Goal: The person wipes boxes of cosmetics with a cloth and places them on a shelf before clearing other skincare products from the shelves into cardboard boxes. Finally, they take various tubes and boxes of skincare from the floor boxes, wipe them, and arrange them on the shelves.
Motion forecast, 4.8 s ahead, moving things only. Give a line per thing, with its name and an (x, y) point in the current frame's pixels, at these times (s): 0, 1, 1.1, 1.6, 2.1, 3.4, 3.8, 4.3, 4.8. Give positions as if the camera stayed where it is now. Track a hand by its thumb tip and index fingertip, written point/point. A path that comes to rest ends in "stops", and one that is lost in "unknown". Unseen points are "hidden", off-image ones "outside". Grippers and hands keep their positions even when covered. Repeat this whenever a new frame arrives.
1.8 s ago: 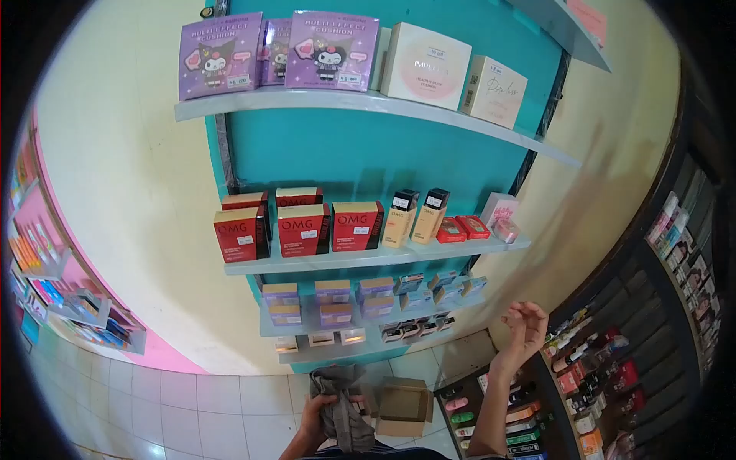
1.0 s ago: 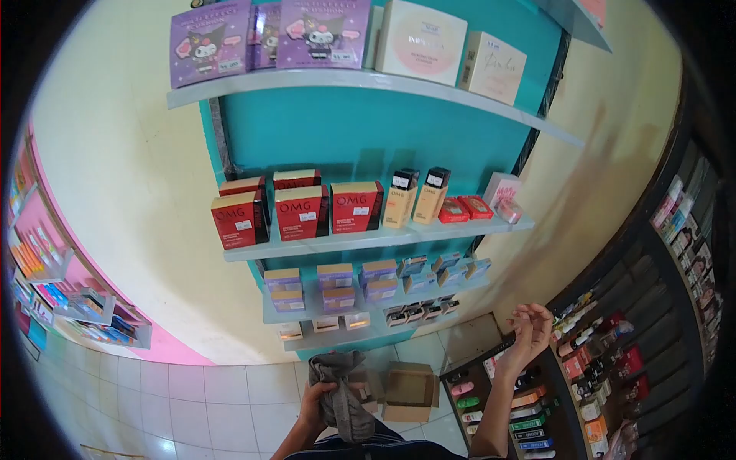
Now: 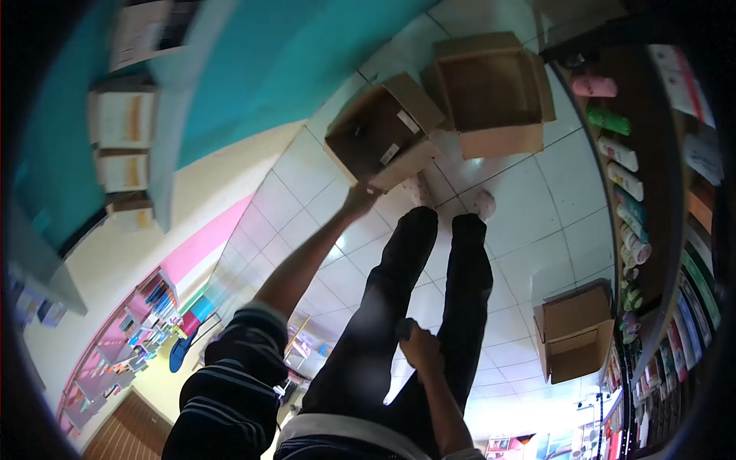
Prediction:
grey cloth: (406, 330) (417, 330) (435, 336) hidden hidden hidden hidden hidden hidden
cream square cosmetic box: hidden (388, 138) (388, 155) hidden hidden hidden hidden hidden hidden
left hand: (382, 190)/(375, 177) (364, 141)/(370, 136) (346, 158)/(369, 144) unknown
right hand: (402, 336)/(412, 329) (424, 313)/(415, 323) (456, 317)/(441, 318) unknown

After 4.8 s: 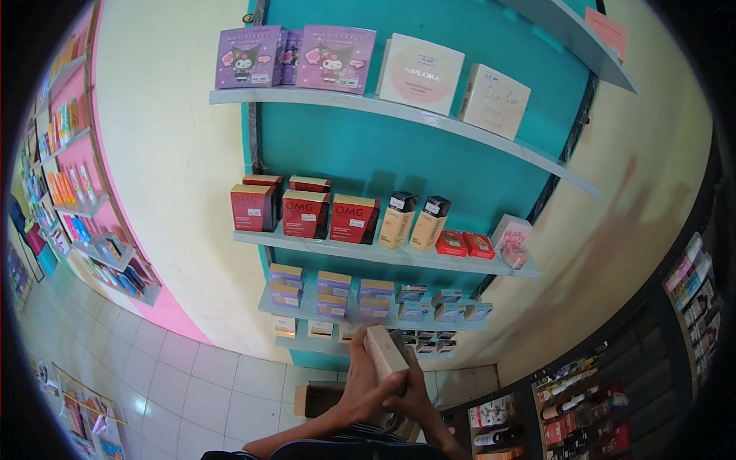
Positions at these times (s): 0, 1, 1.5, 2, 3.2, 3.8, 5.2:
grey cloth: (400, 354) (398, 407) (385, 384) (372, 383) (352, 387) (353, 386) (369, 440)
cream square cosmetic box: (385, 354) (403, 361) (614, 160) (569, 142) (474, 93) (472, 93) hidden
left hand: (398, 373)/(365, 329) (391, 378)/(390, 351) (389, 383)/(382, 363) (377, 382)/(367, 363) (356, 385)/(345, 367) (355, 384)/(345, 364) (373, 438)/(368, 437)
right hand: (382, 398)/(389, 351) (410, 367)/(426, 338) (617, 168)/(636, 159) (578, 163)/(582, 127) (499, 107)/(502, 93) (501, 109)/(500, 92) (357, 446)/(376, 430)

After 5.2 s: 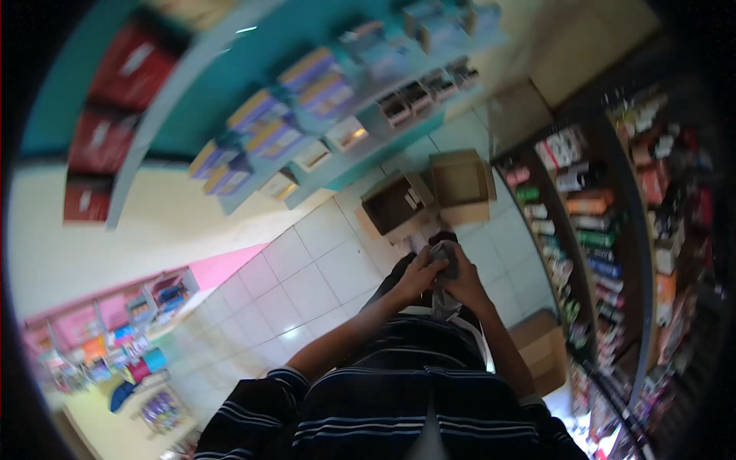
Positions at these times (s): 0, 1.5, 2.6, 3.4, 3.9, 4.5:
grey cloth: (444, 262) hidden (533, 254) (411, 317) (468, 222) (487, 253)
cream square cosmetic box: hidden hidden (507, 219) (357, 239) (352, 240) (431, 239)
cream square cosmetic box: hidden hidden hidden (307, 254) (320, 247) (347, 233)
left hand: (446, 261)/(441, 255) (406, 204)/(412, 199) (509, 216)/(496, 184) (312, 261)/(325, 239) (297, 280)/(340, 223) (458, 287)/(392, 246)
right hand: (434, 280)/(445, 244) (385, 303)/(393, 290) (522, 229)/(530, 203) (389, 246)/(391, 209) (518, 169)/(510, 107) (473, 314)/(473, 263)

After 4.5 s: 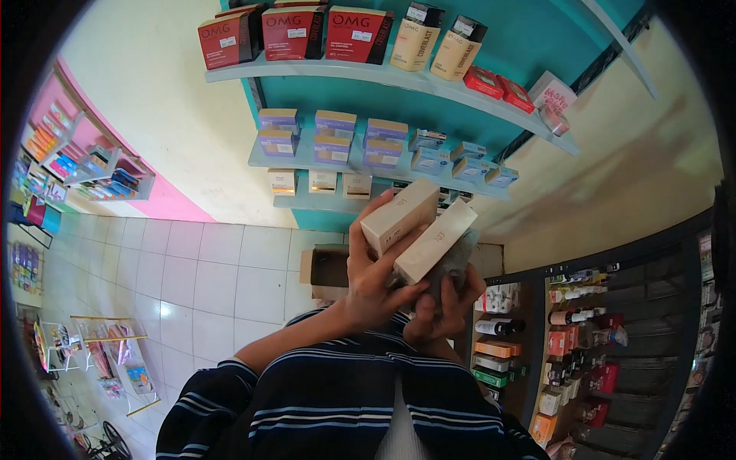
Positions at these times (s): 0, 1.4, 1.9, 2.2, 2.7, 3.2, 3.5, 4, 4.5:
grey cloth: (453, 264) (442, 246) (449, 273) (449, 277) (456, 284) (448, 291) (460, 302) (452, 302) (447, 308)
cream square cosmetic box: (436, 240) (416, 215) (413, 225) (407, 239) (385, 233) (399, 238) (365, 204) (370, 228) (384, 254)
cream square cosmetic box: (400, 215) hidden hidden hidden (433, 244) (451, 249) (474, 251) (460, 253) (446, 258)
left hand: (428, 279)/(422, 230) (393, 222)/(407, 228) (383, 212)/(401, 218) (377, 218)/(395, 218) (355, 218)/(399, 214) (365, 211)/(402, 213) (339, 199)/(371, 196) (337, 196)/(413, 211) (334, 216)/(413, 219)
right hand: (427, 301)/(445, 265) (421, 266)/(427, 240) (466, 252)/(460, 229) (467, 259)/(455, 240) (440, 284)/(470, 221) (424, 290)/(463, 222) (479, 294)/(505, 224) (461, 293)/(486, 225) (441, 295)/(467, 226)

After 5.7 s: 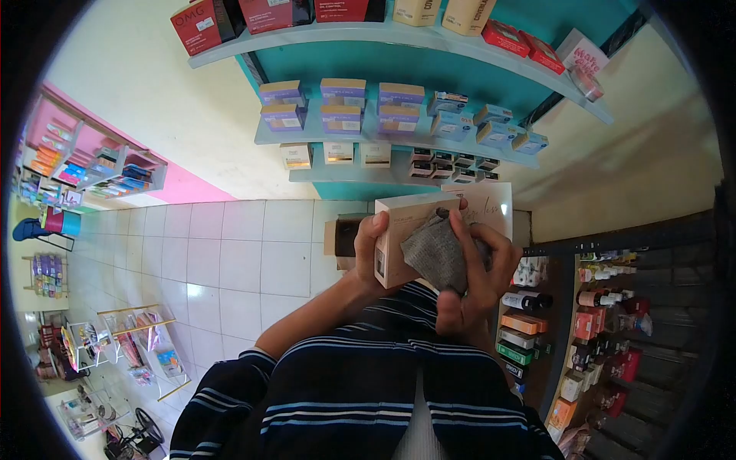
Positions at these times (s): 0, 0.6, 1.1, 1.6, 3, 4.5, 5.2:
grey cloth: (437, 253) (437, 255) (459, 250) (457, 247) (456, 239) (454, 250) (441, 249)
cream square cosmetic box: (409, 238) (413, 239) (415, 240) (413, 237) (413, 230) hidden (422, 230)
left hand: (364, 204)/(439, 202) (374, 225)/(453, 204) (372, 216)/(438, 210) (367, 212)/(436, 206) (366, 208)/(433, 201) unknown
right hand: (430, 278)/(455, 220) (429, 267)/(454, 230) (440, 259)/(466, 236) (449, 255)/(462, 236) (439, 249)/(460, 223) (435, 263)/(452, 240) (427, 255)/(445, 235)

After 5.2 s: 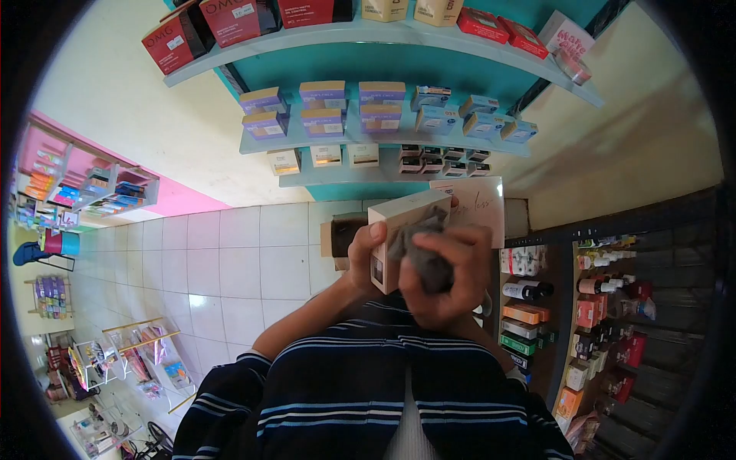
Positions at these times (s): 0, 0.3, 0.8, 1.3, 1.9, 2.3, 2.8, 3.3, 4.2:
grey cloth: (423, 253) (458, 247) (468, 269) (461, 241) hidden hidden hidden hidden (477, 203)
cream square cosmetic box: (404, 233) (420, 235) (428, 236) (434, 195) hidden hidden hidden hidden hidden
cream square cosmetic box: (474, 206) (445, 181) (451, 198) (392, 128) (390, 178) (369, 186) (384, 188) (397, 189) (472, 148)
left hand: (370, 233)/(437, 199) (415, 285)/(436, 193) (427, 285)/(417, 196) (456, 226)/(403, 149) (397, 220)/(384, 171) (383, 229)/(365, 179) (400, 232)/(381, 181) (411, 237)/(394, 184) (454, 198)/(453, 142)
right hand: (410, 260)/(426, 238) (433, 246)/(450, 220) (458, 254)/(463, 246) (421, 249)/(443, 214) unknown

